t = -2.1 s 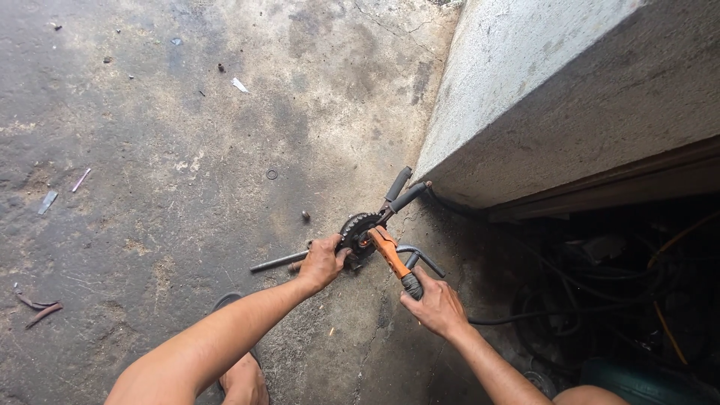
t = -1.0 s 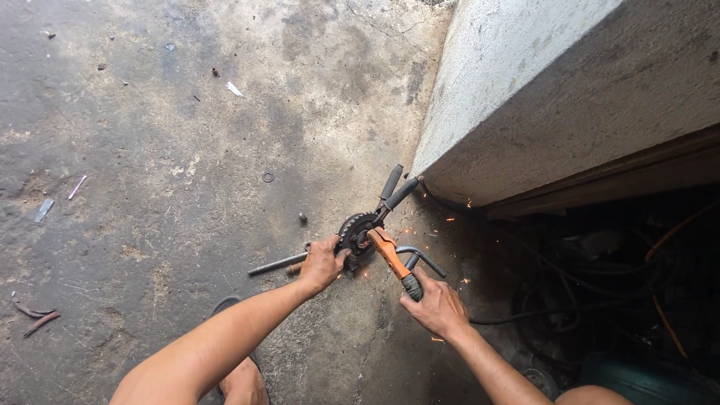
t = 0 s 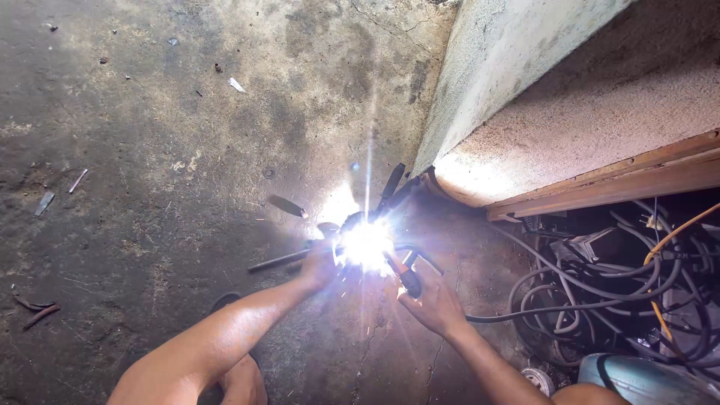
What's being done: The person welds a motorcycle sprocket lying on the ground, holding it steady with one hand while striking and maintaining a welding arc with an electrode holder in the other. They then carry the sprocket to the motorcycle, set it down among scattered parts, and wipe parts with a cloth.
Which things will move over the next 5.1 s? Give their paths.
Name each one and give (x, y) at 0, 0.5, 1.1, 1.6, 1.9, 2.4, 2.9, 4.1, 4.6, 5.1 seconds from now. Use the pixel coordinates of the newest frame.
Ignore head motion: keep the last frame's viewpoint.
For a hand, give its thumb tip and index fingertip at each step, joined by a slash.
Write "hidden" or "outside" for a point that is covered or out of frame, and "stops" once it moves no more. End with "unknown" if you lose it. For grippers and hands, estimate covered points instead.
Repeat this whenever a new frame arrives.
right hand: (402, 297)/(411, 277) (401, 295)/(412, 278) (400, 293)/(413, 265) (402, 293)/(415, 264) (402, 294)/(415, 265) (402, 295)/(412, 265) (400, 292)/(413, 263) (400, 292)/(410, 263) stops

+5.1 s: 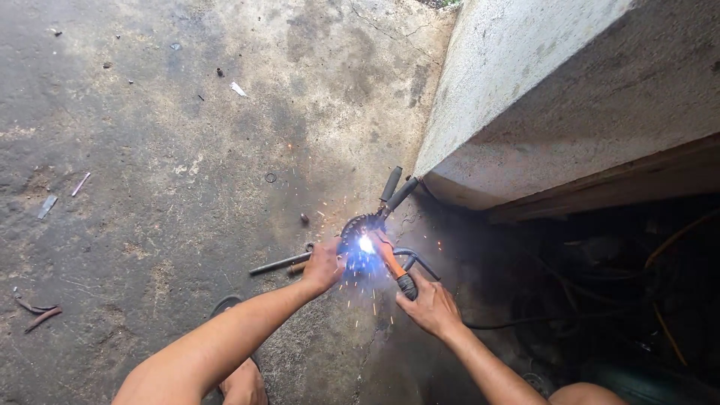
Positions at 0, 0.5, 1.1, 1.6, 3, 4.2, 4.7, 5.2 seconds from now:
right hand: (399, 297)/(407, 266) (400, 296)/(412, 266) (398, 294)/(408, 265) (399, 293)/(410, 264) (408, 294)/(424, 264) stops

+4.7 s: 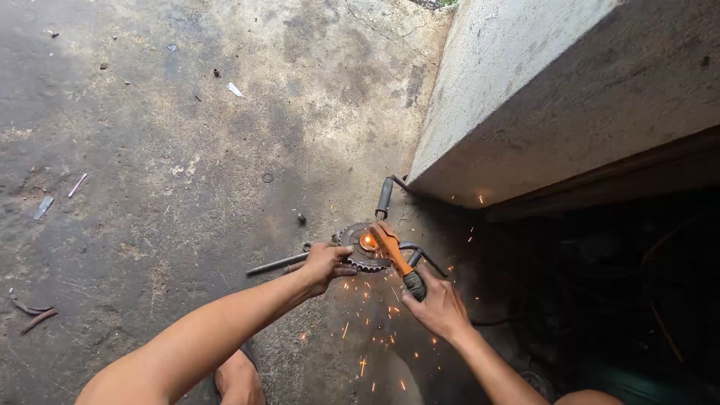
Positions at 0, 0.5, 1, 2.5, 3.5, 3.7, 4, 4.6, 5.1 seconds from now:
toothed motorcycle sprocket with hub: (366, 246) (366, 246) (367, 247) (386, 282) stops
orange electrode holder: (396, 258) (396, 258) (397, 260) (450, 289) stops
black-handled ground clamp: (384, 201) (384, 201) (384, 201) (384, 201) (384, 201) (384, 206) (386, 213) (388, 225) (396, 225)
left hand: (348, 247)/(350, 251) (349, 248)/(351, 251) (350, 251)/(351, 253) outside outside outside outside (287, 232)/(303, 225) (301, 231)/(321, 223)
right hand: (404, 294)/(421, 263) (404, 297)/(420, 265) (402, 296)/(413, 263) (560, 235)/(568, 245) (637, 153)/(655, 152) (629, 168)/(647, 170) (615, 220)/(632, 227) (368, 219)/(381, 227) (389, 212)/(396, 219)

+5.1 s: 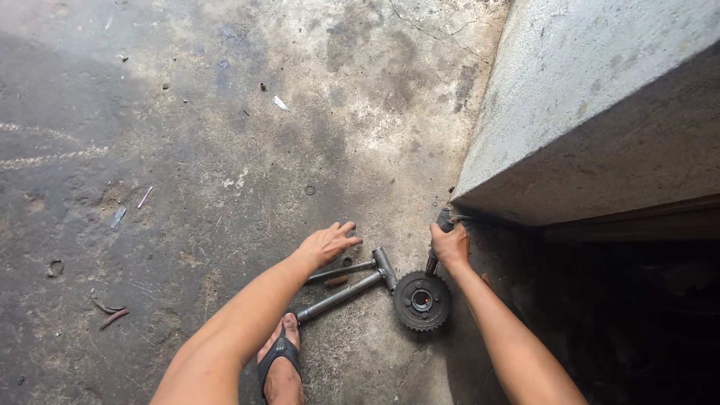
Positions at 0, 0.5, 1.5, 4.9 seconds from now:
black-handled ground clamp: (439, 239) (446, 225) (410, 237) hidden
left hand: (339, 242)/(360, 234) (339, 261)/(351, 258) (351, 310)/(341, 276) unknown
right hand: (431, 225)/(440, 231) (445, 205)/(440, 213) (430, 299)/(440, 292) unknown

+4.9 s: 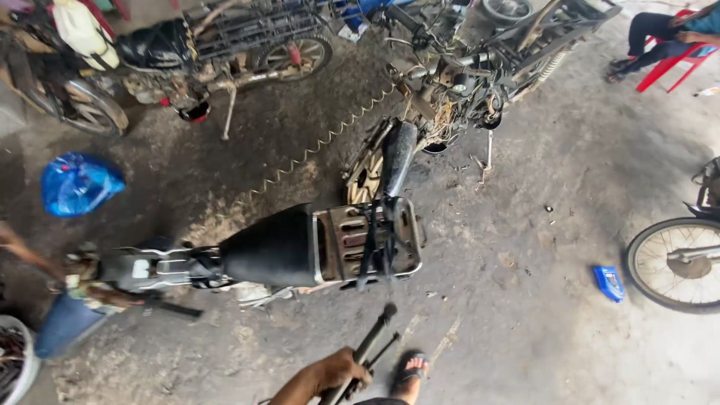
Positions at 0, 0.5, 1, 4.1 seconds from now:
toothed motorcycle sprocket with hub: hidden hidden (609, 97) outside
metal hammer and steel rod bunch: (362, 358) (477, 172) (545, 88) outside
left hand: (368, 380)/(364, 381) (487, 177)/(489, 182) (557, 86)/(553, 89) outside

